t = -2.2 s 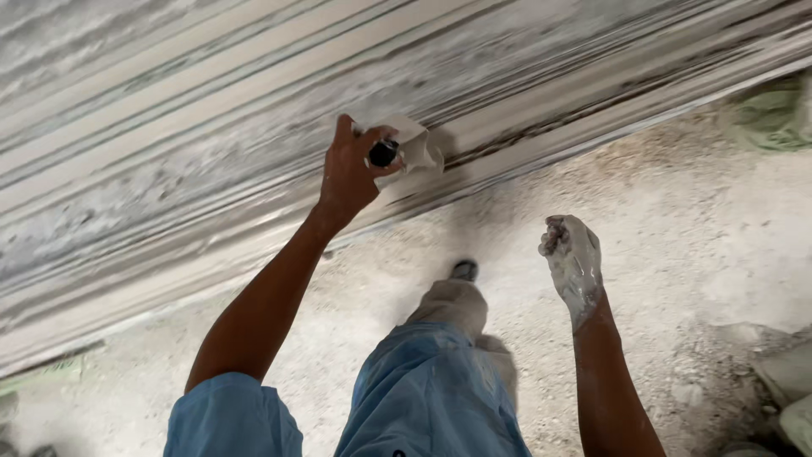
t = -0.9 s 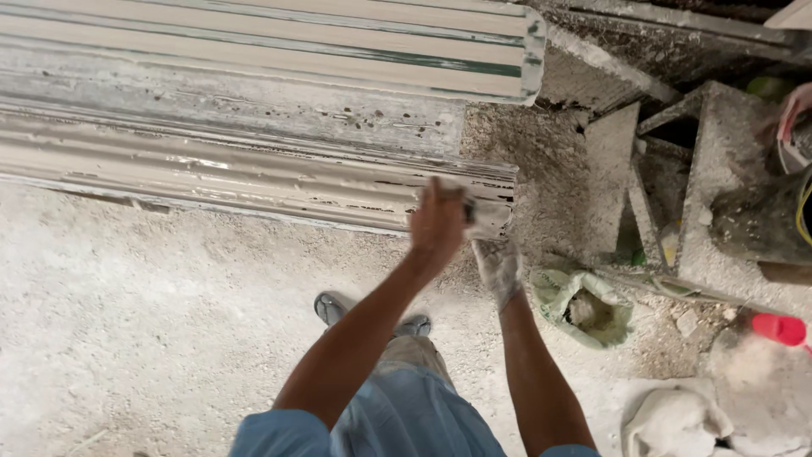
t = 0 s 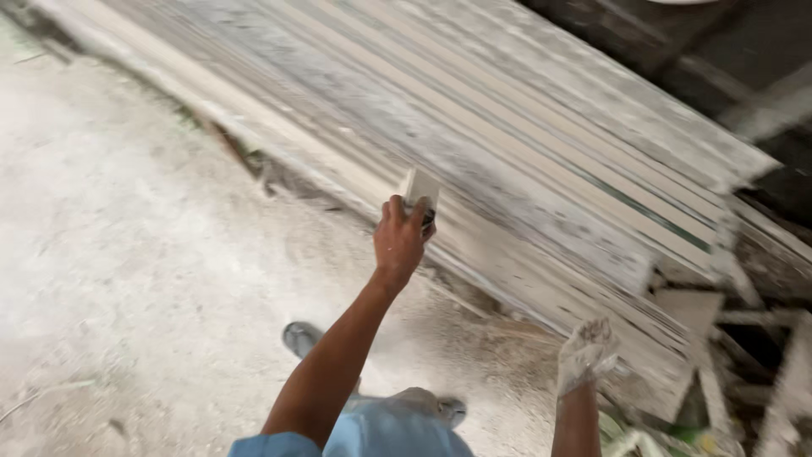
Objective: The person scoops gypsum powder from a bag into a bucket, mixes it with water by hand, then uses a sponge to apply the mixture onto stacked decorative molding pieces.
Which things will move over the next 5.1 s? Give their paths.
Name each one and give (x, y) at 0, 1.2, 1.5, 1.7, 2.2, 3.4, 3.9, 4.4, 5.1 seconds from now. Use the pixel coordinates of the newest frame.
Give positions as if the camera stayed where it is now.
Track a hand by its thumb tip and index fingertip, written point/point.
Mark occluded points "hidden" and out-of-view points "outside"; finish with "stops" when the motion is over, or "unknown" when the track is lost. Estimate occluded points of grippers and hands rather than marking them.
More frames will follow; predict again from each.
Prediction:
plaster-coated plastic scoop with black cap: (421, 197) (58, 50) outside outside outside outside outside outside (247, 84)
left hand: (431, 222)/(422, 197) (29, 63)/(36, 63) outside outside outside outside outside outside (239, 83)/(250, 65)
right hand: (618, 326)/(607, 317) (272, 80)/(260, 84) (254, 24)/(247, 26) (238, 12)/(232, 14) (207, 19)/(203, 20) (190, 51)/(194, 52) (207, 65)/(210, 65) (289, 145)/(288, 139) (314, 222)/(312, 214)

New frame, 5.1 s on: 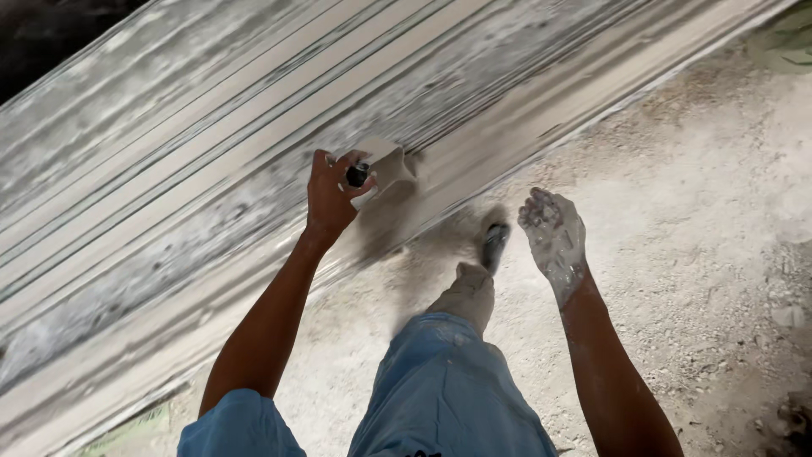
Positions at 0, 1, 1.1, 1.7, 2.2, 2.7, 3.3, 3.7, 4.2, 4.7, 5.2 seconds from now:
plaster-coated plastic scoop with black cap: (379, 170) outside outside outside outside (566, 76) (424, 145) (279, 198) (50, 264) (35, 259) (42, 266)
left hand: (373, 178)/(364, 154) outside outside outside outside (578, 76)/(551, 68) (440, 140)/(416, 135) (314, 191)/(281, 193) (134, 238)/(104, 242) (68, 254)/(71, 260) (111, 297)/(112, 293)
right hand: (557, 192)/(539, 191) outside outside outside outside outside (507, 49)/(489, 61) (364, 90)/(356, 108) (248, 121)/(248, 136) (171, 196)/(179, 203) (119, 235)/(127, 248)

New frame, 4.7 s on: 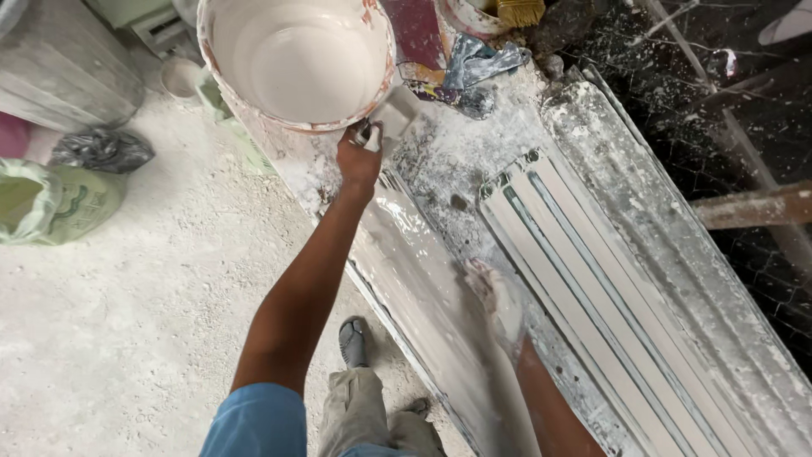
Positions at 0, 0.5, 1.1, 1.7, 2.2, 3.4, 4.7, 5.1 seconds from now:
left hand: (383, 125)/(369, 119) (336, 188)/(337, 181) (381, 247)/(354, 232) (394, 245)/(365, 231) (493, 363)/(459, 343) outside outside outside
right hand: (496, 273)/(478, 265) (428, 200)/(401, 193) (405, 214)/(390, 199) (400, 240)/(394, 208) (518, 371)/(503, 334) outside outside outside

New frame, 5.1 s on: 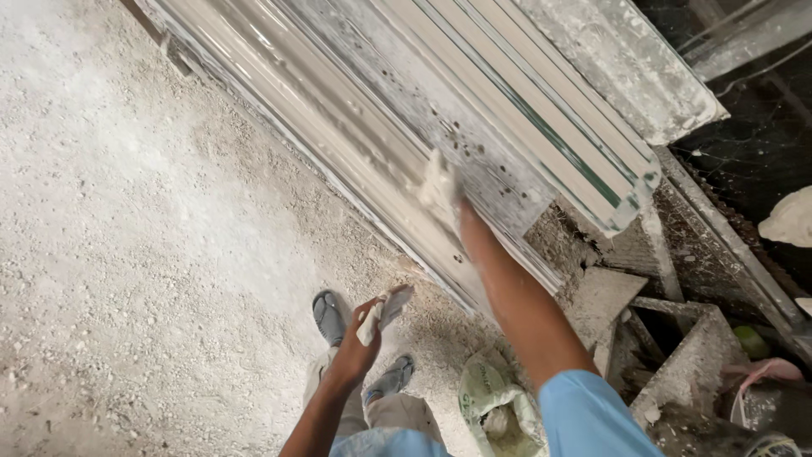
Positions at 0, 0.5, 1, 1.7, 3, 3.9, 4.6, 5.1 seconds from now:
long cornice mold coated in wet plaster: (317, 114) (317, 114) (317, 114) (317, 114) (317, 114) (290, 122) (275, 98) (271, 98)
left hand: (379, 318)/(383, 298) (317, 269)/(322, 252) (348, 295)/(353, 272) (354, 293)/(356, 271) (356, 297)/(366, 276) (453, 290)/(433, 278) (417, 283)/(415, 271) (421, 287)/(417, 275)
right hand: (449, 156)/(441, 182) (540, 318)/(536, 302) (520, 299)/(524, 292) (490, 278)/(482, 264) (477, 269)/(478, 270) (490, 239)/(489, 238) (499, 238)/(494, 242) (486, 237)/(484, 234)

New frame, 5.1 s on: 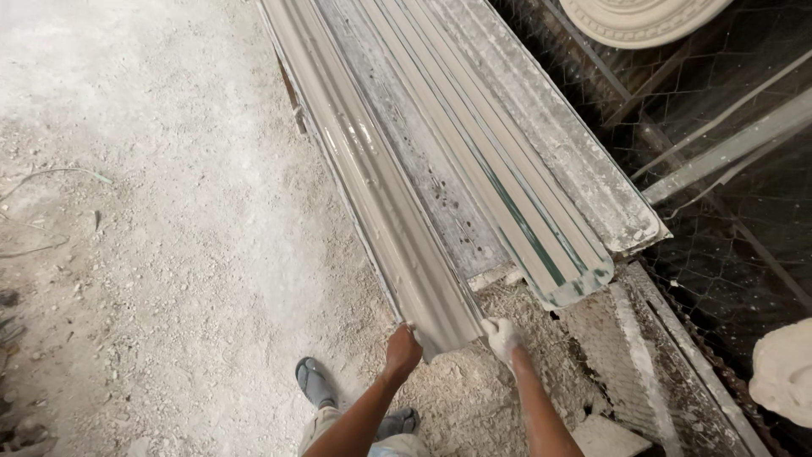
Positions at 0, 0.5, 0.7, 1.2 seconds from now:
long cornice mold coated in wet plaster: (359, 155) (363, 161) (370, 157) (386, 135)
left hand: (412, 342)/(414, 332) (411, 342)/(414, 333) (413, 342)/(417, 333) (411, 352)/(414, 350)
right hand: (484, 319)/(487, 321) (490, 325)/(494, 328) (490, 326)/(492, 326) (504, 394)/(494, 397)

